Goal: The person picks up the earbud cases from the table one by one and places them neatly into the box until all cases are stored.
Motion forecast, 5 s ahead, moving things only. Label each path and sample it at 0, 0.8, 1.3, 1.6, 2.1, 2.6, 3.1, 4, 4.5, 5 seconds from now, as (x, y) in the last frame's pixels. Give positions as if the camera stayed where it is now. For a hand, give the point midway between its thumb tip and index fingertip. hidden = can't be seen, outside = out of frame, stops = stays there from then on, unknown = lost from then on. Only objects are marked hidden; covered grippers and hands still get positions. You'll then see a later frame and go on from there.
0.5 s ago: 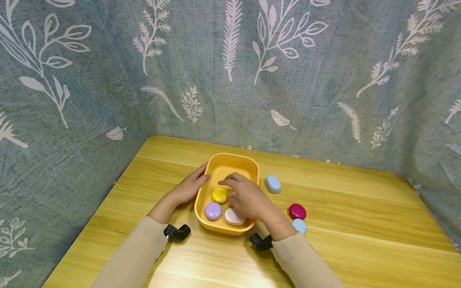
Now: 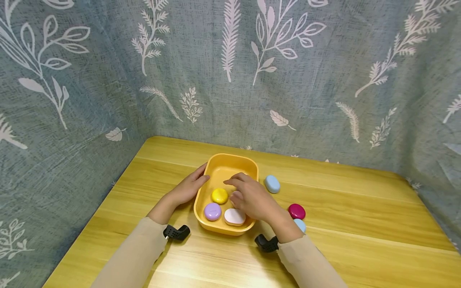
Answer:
right hand: (233, 188) (242, 184) (251, 174) (259, 169) (268, 167) (271, 171) (272, 177) stops

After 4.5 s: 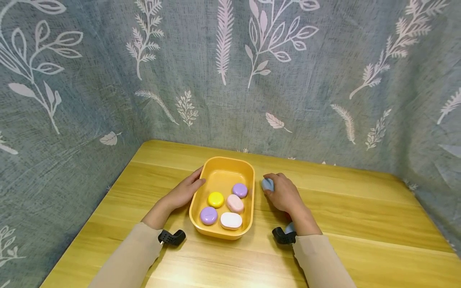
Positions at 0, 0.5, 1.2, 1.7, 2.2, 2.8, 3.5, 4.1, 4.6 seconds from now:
oval light blue earbud case: (269, 186) (267, 182) (265, 179) (263, 179) (261, 177) (250, 178) (240, 180) (234, 182) (231, 182)
right hand: (269, 181) (269, 178) (267, 176) (264, 176) (261, 174) (251, 174) (241, 178) (235, 180) (233, 180)

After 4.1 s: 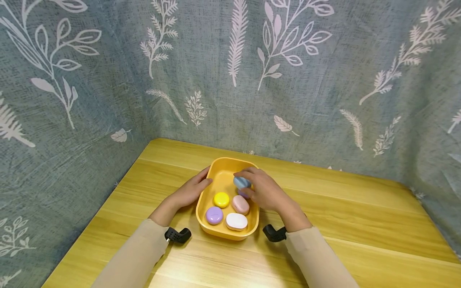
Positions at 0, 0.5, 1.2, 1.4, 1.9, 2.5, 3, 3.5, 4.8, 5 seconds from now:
oval light blue earbud case: (242, 183) (239, 183) (234, 183) (232, 183) (230, 184) stops
right hand: (242, 182) (240, 181) (235, 181) (233, 182) (232, 183) (232, 184) (232, 184) (231, 185) (238, 184) (241, 184)

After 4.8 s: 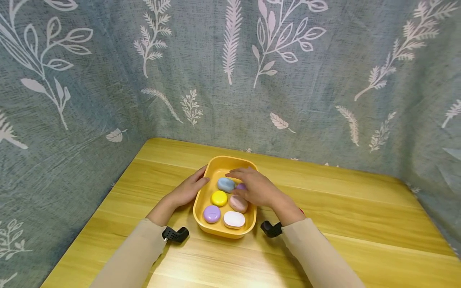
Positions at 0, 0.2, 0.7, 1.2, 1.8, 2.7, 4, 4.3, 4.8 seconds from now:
right hand: (235, 182) (238, 182) (248, 182) (261, 183) (275, 188) (287, 199) (292, 209) (292, 208) (290, 204)

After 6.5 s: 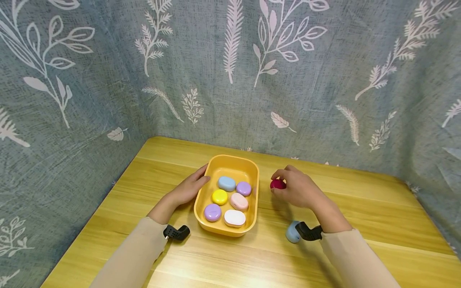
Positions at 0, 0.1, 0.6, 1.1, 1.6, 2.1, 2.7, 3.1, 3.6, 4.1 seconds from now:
round magenta earbud case: (278, 186) (277, 184) (272, 177) (267, 171) (260, 168) (253, 167) (247, 170) (245, 173) (243, 176) (243, 178)
right hand: (277, 184) (276, 183) (271, 176) (265, 170) (258, 167) (252, 166) (246, 169) (244, 172) (243, 174) (244, 177)

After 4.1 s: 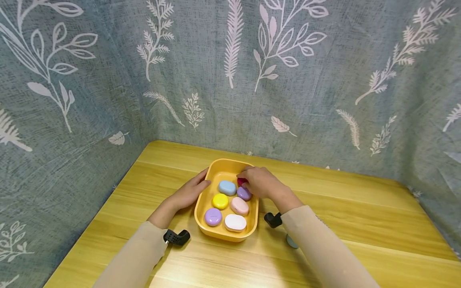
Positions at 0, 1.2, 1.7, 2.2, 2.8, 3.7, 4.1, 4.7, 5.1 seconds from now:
right hand: (244, 181) (247, 183) (249, 182) (246, 179) (251, 175) (273, 184) (281, 192) (286, 204) (289, 215)

